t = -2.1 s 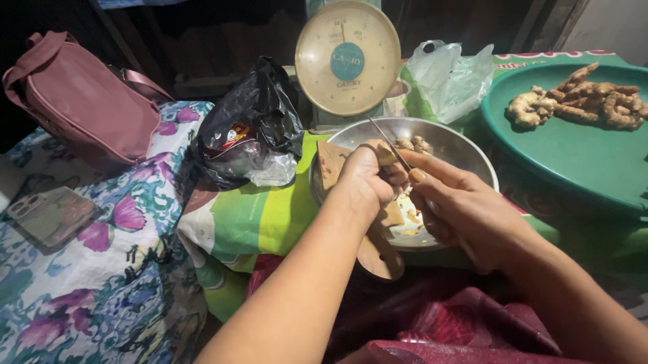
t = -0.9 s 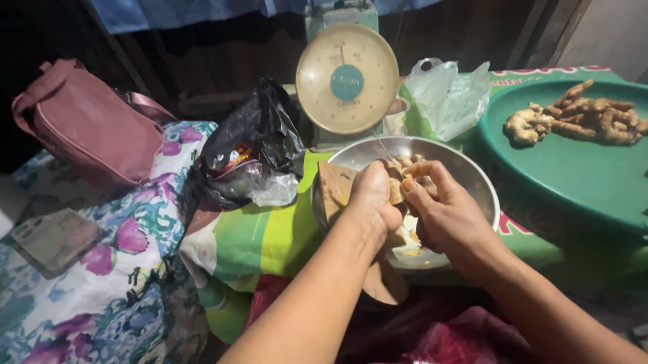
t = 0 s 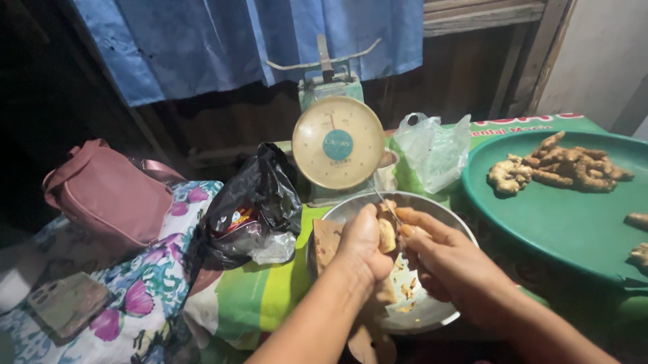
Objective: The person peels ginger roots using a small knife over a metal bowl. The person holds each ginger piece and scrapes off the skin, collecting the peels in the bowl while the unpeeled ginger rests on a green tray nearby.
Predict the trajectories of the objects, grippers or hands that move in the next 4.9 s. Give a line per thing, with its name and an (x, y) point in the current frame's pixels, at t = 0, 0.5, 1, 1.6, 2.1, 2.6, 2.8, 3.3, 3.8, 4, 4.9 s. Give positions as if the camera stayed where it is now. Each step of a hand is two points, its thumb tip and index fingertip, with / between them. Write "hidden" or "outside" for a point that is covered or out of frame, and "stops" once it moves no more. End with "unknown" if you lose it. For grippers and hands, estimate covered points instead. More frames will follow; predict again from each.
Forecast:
small kitchen knife: (399, 222) (397, 214) (402, 211) (424, 207) (403, 227) (379, 250) (381, 248) (379, 247) (377, 235) (378, 232) (385, 229)
partly peeled ginger piece: (386, 232) (383, 225) (394, 234) (382, 240) (373, 236) (366, 228) (366, 224) (365, 222) (368, 222) (367, 221) (371, 227)
left hand: (382, 205)/(395, 204) (379, 200)/(392, 198) (388, 210)/(396, 211) (376, 215)/(387, 219) (367, 209)/(375, 220) (348, 208)/(362, 215) (346, 207)/(359, 214) (346, 205)/(354, 211) (351, 206)/(356, 213) (355, 208)/(361, 213) (358, 204)/(367, 212)
right hand: (403, 229)/(393, 220) (402, 223)/(392, 215) (408, 215)/(403, 221) (425, 208)/(414, 235) (403, 233)/(402, 225) (378, 251)/(371, 230) (380, 254)/(375, 232) (379, 254)/(371, 224) (378, 247)/(378, 224) (378, 244)/(378, 217) (388, 236)/(381, 224)

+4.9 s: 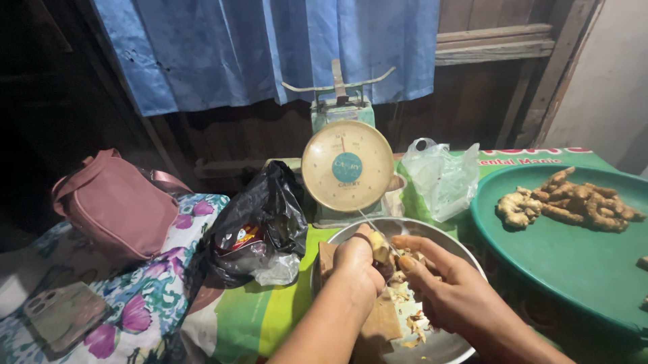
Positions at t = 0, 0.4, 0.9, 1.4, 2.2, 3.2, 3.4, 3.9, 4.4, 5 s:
small kitchen knife: (396, 253) (392, 258) (415, 247) (399, 261) (391, 257) (388, 252) (393, 248) (392, 256) (389, 252) (429, 252)
left hand: (367, 224)/(376, 233) (368, 225)/(376, 228) (376, 212)/(385, 226) (379, 211)/(385, 219) (377, 207)/(386, 214) (379, 220)/(385, 224) (380, 224)/(387, 226) (380, 217)/(385, 222) (377, 228)/(384, 227) (379, 219)/(391, 227)
right hand: (399, 261)/(391, 247) (390, 267)/(393, 245) (424, 253)/(406, 241) (407, 267)/(393, 247) (396, 268)/(386, 240) (388, 257)/(388, 246) (393, 255)/(392, 242) (394, 264)/(390, 253) (389, 262)/(391, 241) (427, 238)/(422, 252)

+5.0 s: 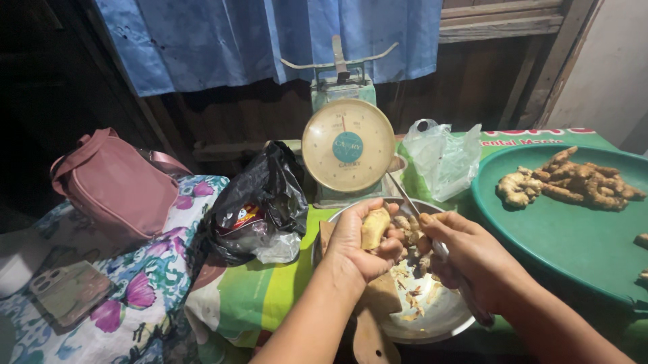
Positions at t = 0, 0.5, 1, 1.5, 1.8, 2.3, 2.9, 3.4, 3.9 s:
small kitchen knife: (428, 231) (389, 252) (389, 244) (390, 240) (391, 234) (383, 225) (421, 219) (393, 231) (393, 222)
partly peeled ginger piece: (375, 227) (374, 226) (377, 230) (381, 238) (382, 239) (383, 237) (377, 224) (376, 230) (380, 230)
left hand: (379, 199)/(391, 208) (373, 204)/(387, 207) (373, 210)/(384, 212) (377, 213)/(385, 213) (378, 212)/(386, 211) (375, 216)/(386, 212) (372, 202)/(389, 207) (373, 205)/(386, 206) (378, 205)/(389, 206)
right hand: (427, 217)/(422, 231) (391, 256)/(384, 233) (389, 252)/(386, 236) (388, 245)/(389, 232) (389, 239)/(389, 229) (387, 228)/(389, 227) (421, 221)/(410, 212) (390, 235)/(388, 217) (391, 226)/(390, 217)

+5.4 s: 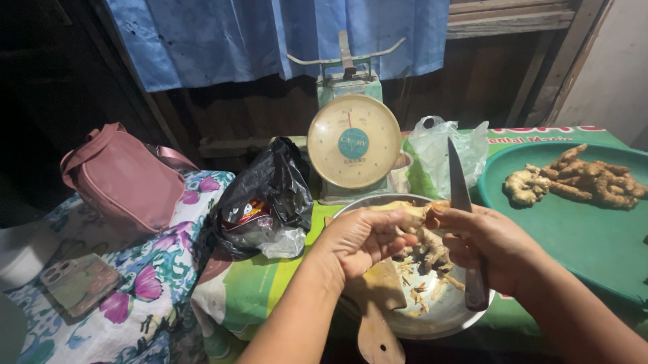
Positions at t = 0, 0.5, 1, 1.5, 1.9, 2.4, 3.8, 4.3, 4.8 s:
small kitchen knife: (465, 220) (437, 231) (399, 236) (404, 221) (406, 229) (392, 242) (417, 237) (440, 240) (415, 226)
partly peeled ginger piece: (402, 213) (385, 210) (386, 206) (391, 214) (376, 208) (382, 210) (390, 218) (382, 214) (369, 216)
left hand: (400, 213)/(406, 212) (375, 201)/(388, 202) (375, 201)/(382, 205) (387, 204)/(393, 205) (372, 188)/(385, 201) (373, 194)/(385, 201) (381, 201)/(388, 203) (373, 190)/(390, 204) (364, 193)/(379, 203)
right hand: (438, 215)/(429, 221) (434, 215)/(422, 245) (404, 247)/(397, 218) (409, 225)/(401, 223) (412, 237)/(397, 218) (393, 249)/(385, 225) (421, 223)/(400, 218) (441, 212)/(427, 236) (418, 227)/(406, 215)

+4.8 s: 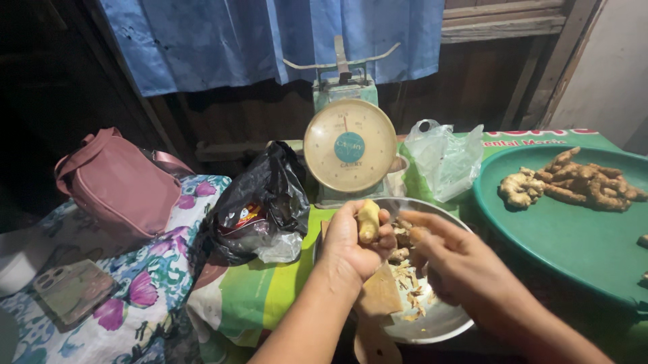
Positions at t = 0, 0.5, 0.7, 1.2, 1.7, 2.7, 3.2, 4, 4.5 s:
small kitchen knife: (414, 231) (384, 252) (384, 252) (386, 252) (387, 247) (419, 226) (389, 252) stops
left hand: (363, 198)/(378, 207) (358, 195)/(366, 199) (360, 196)/(369, 205) (364, 198)/(371, 211) (370, 205)/(382, 214) (359, 207)/(369, 209) (355, 205)/(359, 207) (362, 205)/(368, 209) (358, 199)/(362, 203)
right hand: (417, 232)/(405, 220) (384, 260)/(376, 232) (383, 260)/(372, 231) (386, 255)/(375, 237) (385, 255)/(382, 235) (422, 228)/(419, 232) (388, 264)/(383, 236) (381, 255)/(386, 239) (388, 253)/(377, 239)

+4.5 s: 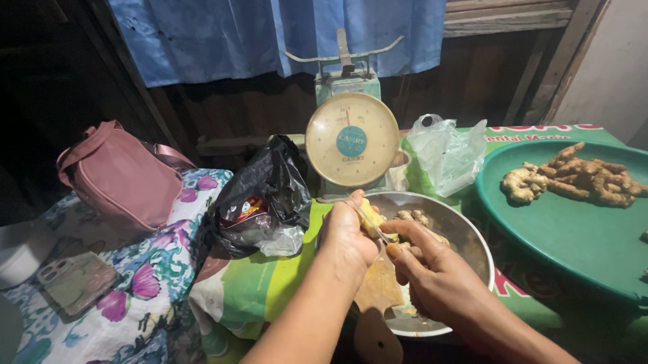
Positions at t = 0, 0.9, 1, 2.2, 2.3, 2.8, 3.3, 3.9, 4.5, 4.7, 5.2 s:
small kitchen knife: (388, 242) (436, 252) (431, 243) (395, 234) (395, 233) (397, 237) (418, 246) (392, 248) (393, 238) (421, 247) (405, 234)
partly peeled ginger piece: (372, 218) (375, 229) (373, 228) (380, 239) (380, 238) (380, 232) (382, 230) (375, 229) (376, 232) (368, 228) (370, 224)
left hand: (358, 193)/(361, 197) (369, 213)/(375, 211) (370, 213)/(376, 210) (374, 225)/(385, 223) (376, 227)/(387, 227) (381, 223)/(393, 219) (382, 217)/(387, 215) (372, 211)/(378, 209) (376, 215)/(386, 213) (368, 203)/(372, 213) (366, 193)/(372, 208)
right hand: (387, 246)/(376, 232) (428, 226)/(414, 250) (422, 230)/(415, 254) (394, 251)/(398, 218) (395, 249)/(399, 217) (392, 245)/(393, 219) (416, 226)/(400, 229) (400, 255)/(383, 232) (396, 239)/(386, 237) (419, 227)/(406, 229) (405, 237)/(396, 225)

